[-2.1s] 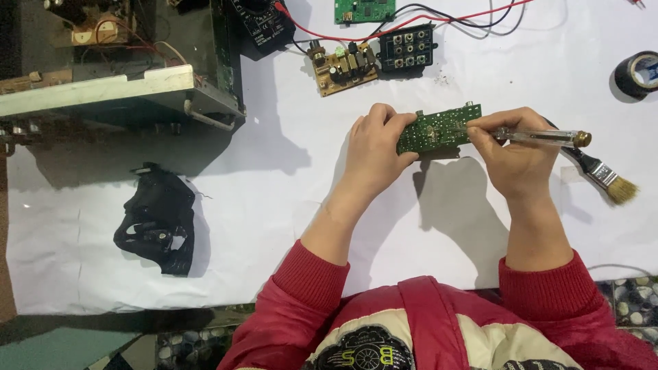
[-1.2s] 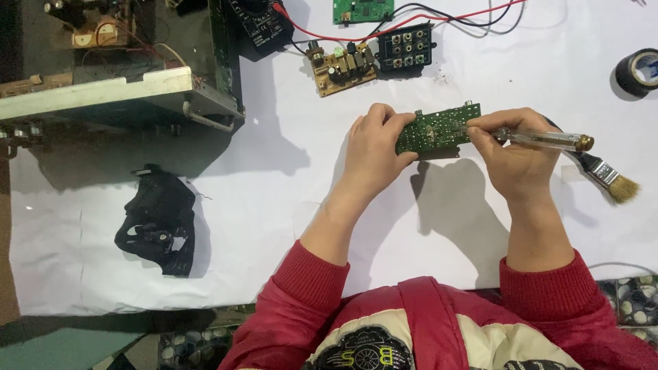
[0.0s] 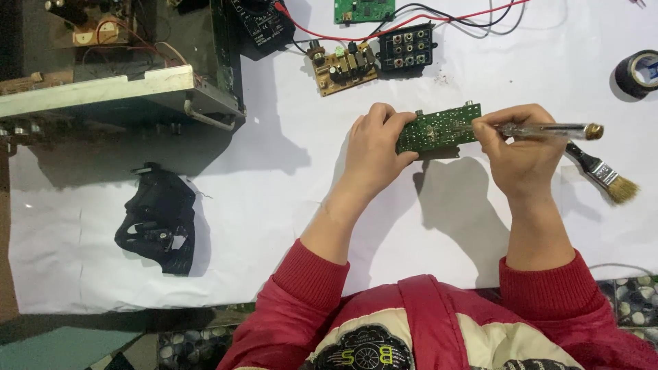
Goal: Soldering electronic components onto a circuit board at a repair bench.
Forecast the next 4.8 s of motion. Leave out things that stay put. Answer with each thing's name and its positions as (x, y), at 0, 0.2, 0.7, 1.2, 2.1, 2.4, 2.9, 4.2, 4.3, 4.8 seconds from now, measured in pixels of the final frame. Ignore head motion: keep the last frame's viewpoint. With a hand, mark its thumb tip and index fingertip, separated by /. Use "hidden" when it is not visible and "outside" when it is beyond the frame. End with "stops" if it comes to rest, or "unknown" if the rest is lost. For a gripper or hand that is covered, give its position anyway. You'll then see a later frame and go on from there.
clear tester screwdriver with brass cap: (535, 131) (545, 115) (532, 127) (537, 123) (520, 125) (636, 95) (605, 138) stops
black-handled screwdriver: hidden hidden hidden hidden (543, 181) (543, 181) (543, 181) (536, 110) (536, 109) (528, 112)
right hand: (478, 117)/(487, 122) (486, 115)/(502, 115) (475, 119)/(484, 120) (483, 116)/(495, 123) (468, 124)/(479, 127) (588, 137)/(594, 119) (583, 163)/(577, 143) (508, 107)/(519, 99) (512, 107)/(524, 97) (502, 111)/(514, 104)

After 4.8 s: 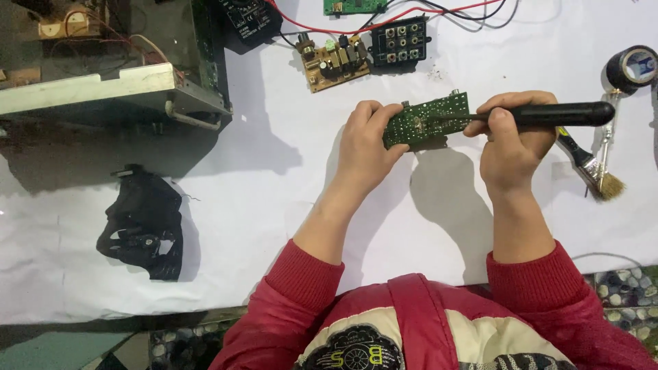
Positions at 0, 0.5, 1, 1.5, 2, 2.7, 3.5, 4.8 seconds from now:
black-handled screwdriver: (524, 115) (529, 118) (482, 132) (488, 128) (512, 124) (555, 123) (524, 129) (528, 127)
right hand: (497, 111)/(509, 104) (503, 111)/(516, 107) (452, 124)/(462, 123) (463, 118)/(474, 115) (486, 115)/(499, 109) (528, 116)/(546, 111) (497, 123)/(511, 119) (499, 114)/(508, 116)

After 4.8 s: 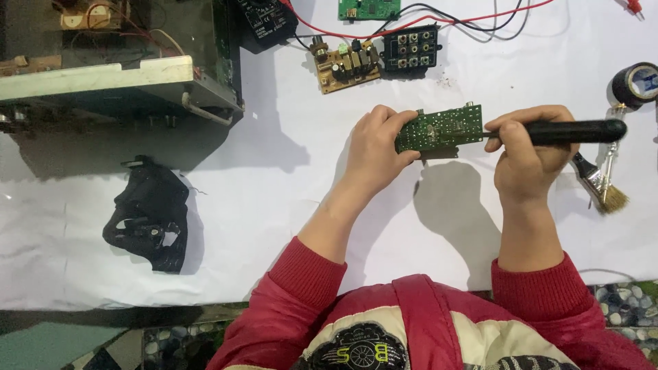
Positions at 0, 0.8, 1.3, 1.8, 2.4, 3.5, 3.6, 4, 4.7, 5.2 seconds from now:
black-handled screwdriver: (537, 133) (535, 137) (518, 139) (497, 141) (484, 146) (495, 141) (492, 142) (495, 143) (502, 142) (501, 141)
right hand: (507, 121)/(516, 124) (504, 127)/(512, 127) (487, 126)/(490, 128) (467, 134)/(474, 134) (452, 135)/(461, 137) (469, 126)/(476, 130) (461, 127)/(468, 132) (463, 128)/(470, 131) (472, 130)/(476, 132) (472, 132)/(474, 133)

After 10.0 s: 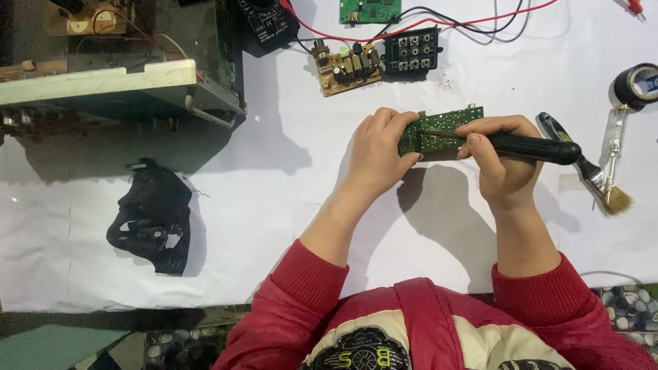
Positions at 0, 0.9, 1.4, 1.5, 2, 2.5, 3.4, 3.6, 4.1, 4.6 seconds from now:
green circuit board with solder joints: (441, 131) (441, 130) (441, 130) (441, 130) (441, 130) (441, 130) (441, 131) (442, 131) (437, 131) (427, 129)
black-handled screwdriver: (503, 143) (505, 143) (506, 143) (506, 143) (506, 143) (505, 142) (516, 137) (535, 134) (537, 127) (547, 124)
left hand: (416, 156)/(415, 117) (417, 156)/(415, 116) (418, 156)/(416, 116) (418, 156)/(415, 116) (417, 155)/(416, 117) (417, 156)/(416, 117) (420, 158)/(415, 118) (420, 156)/(415, 118) (414, 156)/(412, 116) (407, 154)/(401, 112)
right hand: (472, 132)/(473, 134) (474, 132)/(478, 133) (474, 131)/(479, 135) (475, 132)/(479, 135) (476, 131)/(478, 133) (475, 129)/(477, 135) (483, 123)/(489, 128) (503, 117)/(510, 123) (498, 123)/(530, 105) (513, 111)/(535, 107)

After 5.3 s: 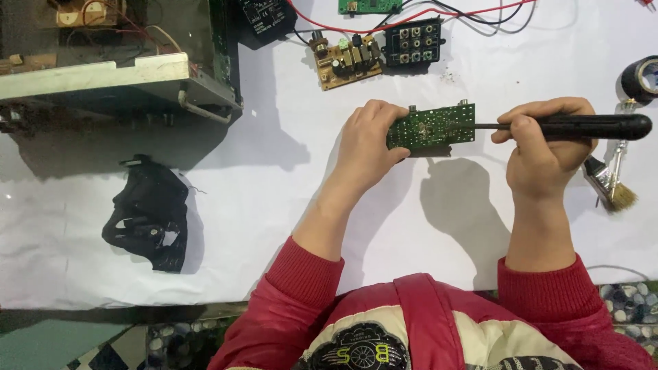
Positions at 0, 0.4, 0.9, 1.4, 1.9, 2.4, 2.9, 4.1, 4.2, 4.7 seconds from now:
green circuit board with solder joints: (431, 126) (433, 124) (441, 127) stops
black-handled screwdriver: (551, 126) (536, 131) (515, 137) (493, 143) (493, 142) (484, 144) (491, 139) (534, 136) (526, 136) (546, 134)
right hand: (520, 115)/(541, 112) (500, 122)/(512, 121) (481, 129)/(490, 127) (460, 137)/(472, 133) (459, 136)/(471, 133) (443, 137)/(460, 135) (462, 131)/(474, 127) (500, 121)/(505, 122) (491, 121)/(488, 123) (510, 119)/(507, 120)

